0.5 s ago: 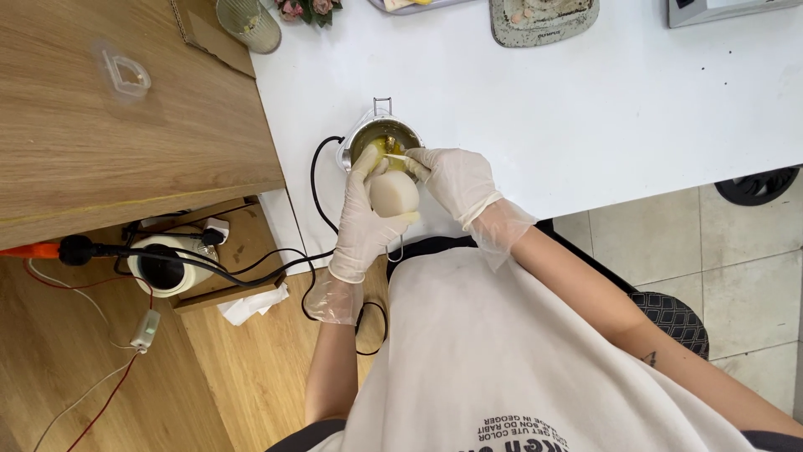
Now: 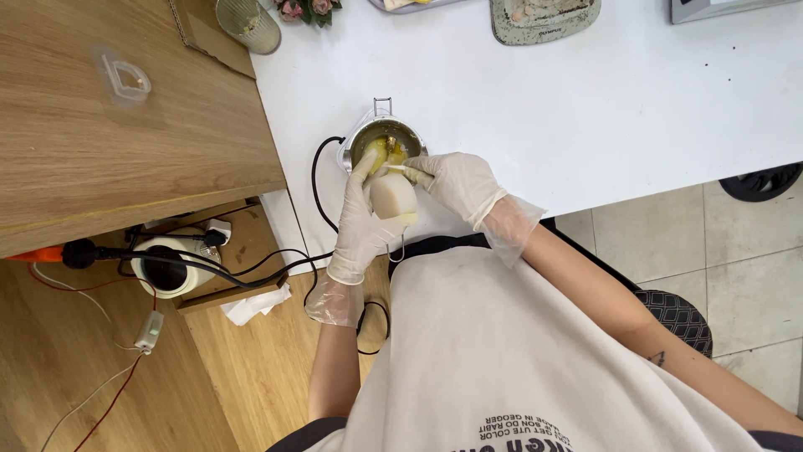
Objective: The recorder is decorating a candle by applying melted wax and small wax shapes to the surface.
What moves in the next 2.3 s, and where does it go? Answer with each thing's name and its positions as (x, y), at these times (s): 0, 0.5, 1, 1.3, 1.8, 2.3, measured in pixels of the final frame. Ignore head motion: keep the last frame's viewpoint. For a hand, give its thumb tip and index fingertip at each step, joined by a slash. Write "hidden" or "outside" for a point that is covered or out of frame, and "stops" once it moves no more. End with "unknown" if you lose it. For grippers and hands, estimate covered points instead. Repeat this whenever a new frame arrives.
round white candle with yellow patch: (393, 196) (357, 178) (357, 183) (357, 179) (362, 178) (367, 180)
left hand: (416, 220)/(375, 153) (325, 173)/(379, 158) (320, 170)/(364, 153) (316, 169)/(358, 148) (320, 167)/(367, 158) (327, 166)/(373, 160)
right hand: (408, 171)/(411, 165) (415, 167)/(421, 161) (412, 175)/(411, 162) (405, 190)/(404, 177) (405, 184)/(410, 175) (405, 179)/(409, 171)

